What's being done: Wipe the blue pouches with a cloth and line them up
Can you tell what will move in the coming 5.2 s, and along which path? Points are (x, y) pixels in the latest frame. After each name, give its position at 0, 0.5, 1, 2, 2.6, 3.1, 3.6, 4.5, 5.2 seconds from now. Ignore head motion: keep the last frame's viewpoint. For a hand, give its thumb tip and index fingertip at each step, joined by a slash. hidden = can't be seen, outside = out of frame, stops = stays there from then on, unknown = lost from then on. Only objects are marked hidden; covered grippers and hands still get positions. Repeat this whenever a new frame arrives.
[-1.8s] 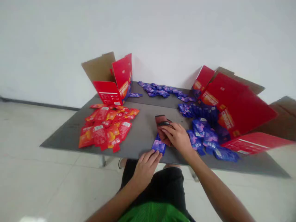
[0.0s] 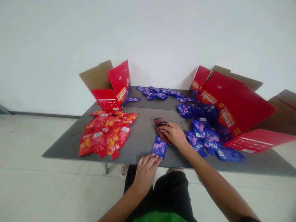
reddish-brown cloth: (162, 129) (162, 132) (159, 139) (156, 150) (158, 139) (157, 142) (179, 145) (182, 151) (151, 148)
blue pouch: (159, 148) (159, 150) (157, 152) (159, 139) (157, 151) (155, 153) (160, 147) (159, 133) (156, 136)
left hand: (157, 164)/(162, 158) (156, 165)/(162, 158) (157, 165)/(162, 158) (157, 166)/(160, 161) (156, 165)/(162, 157) (157, 165)/(162, 159) (161, 138)/(160, 134) (159, 141)/(163, 143) (155, 166)/(159, 160)
right hand: (162, 132)/(159, 130) (161, 134)/(158, 131) (159, 140)/(155, 137) (156, 148)/(153, 145) (157, 140)/(154, 137) (157, 143)/(154, 140) (180, 143)/(178, 136) (185, 150)/(183, 143) (153, 149)/(149, 145)

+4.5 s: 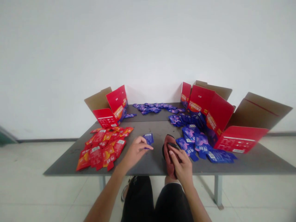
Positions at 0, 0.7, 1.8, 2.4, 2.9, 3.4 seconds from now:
reddish-brown cloth: (169, 154) (141, 155) (144, 149) (148, 140) (146, 142) (148, 140)
blue pouch: (148, 140) (148, 146) (144, 159) (147, 153) stops
left hand: (148, 148)/(152, 149) (148, 176)/(152, 169) stops
right hand: (172, 153)/(169, 147) (144, 156)/(140, 153) (145, 151)/(142, 149) (148, 141)/(146, 140) stops

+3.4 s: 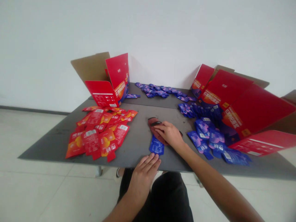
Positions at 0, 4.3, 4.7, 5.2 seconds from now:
reddish-brown cloth: (157, 129) (187, 151) (187, 153) (161, 144)
blue pouch: hidden (162, 136) (157, 146) (152, 150)
left hand: (157, 169)/(161, 162) (156, 133)/(155, 141) (156, 153)/(150, 145) (161, 176)/(161, 167)
right hand: (157, 131)/(154, 129) (193, 155)/(187, 151) (189, 153)/(186, 148) (165, 145)/(159, 141)

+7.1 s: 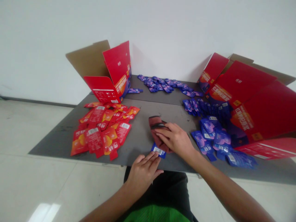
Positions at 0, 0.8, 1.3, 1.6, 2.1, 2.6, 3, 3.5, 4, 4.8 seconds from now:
reddish-brown cloth: (158, 131) (166, 123) (164, 125) (161, 129) (189, 151) (190, 154) (191, 154) (190, 152) (159, 145) (156, 155)
blue pouch: (159, 150) (161, 145) (160, 147) (160, 147) (164, 144) (163, 141) (165, 147) (162, 147) (161, 160) (163, 142)
left hand: (163, 169)/(161, 160) (164, 169)/(161, 159) (164, 169)/(161, 159) (163, 169)/(161, 160) (166, 138)/(161, 130) (170, 143)/(165, 135) (165, 152)/(171, 152) (169, 178)/(170, 164) (161, 177)/(165, 171) (162, 176)/(165, 171)
right hand: (159, 135)/(155, 131) (164, 125)/(162, 122) (162, 127)/(159, 124) (161, 133)/(158, 130) (190, 151)/(189, 143) (192, 155)/(190, 146) (193, 155)/(191, 146) (192, 152)/(190, 144) (158, 146)/(153, 142) (158, 153)/(153, 149)

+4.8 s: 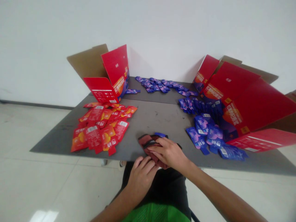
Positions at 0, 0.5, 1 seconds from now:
reddish-brown cloth: (152, 149) (151, 148) (155, 138)
blue pouch: (159, 138) (160, 137) (155, 154)
right hand: (154, 148)/(150, 145) (153, 150)/(149, 146) (157, 141)/(152, 137)

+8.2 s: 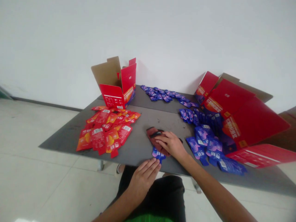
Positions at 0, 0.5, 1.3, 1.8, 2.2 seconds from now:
reddish-brown cloth: (157, 139) (159, 135) (154, 151) (155, 150) (156, 149)
blue pouch: (158, 153) (158, 151) (160, 140) stops
right hand: (158, 141)/(155, 138) (159, 138)/(157, 135) (154, 151)/(151, 148) (156, 150)/(152, 147) (157, 148)/(153, 144)

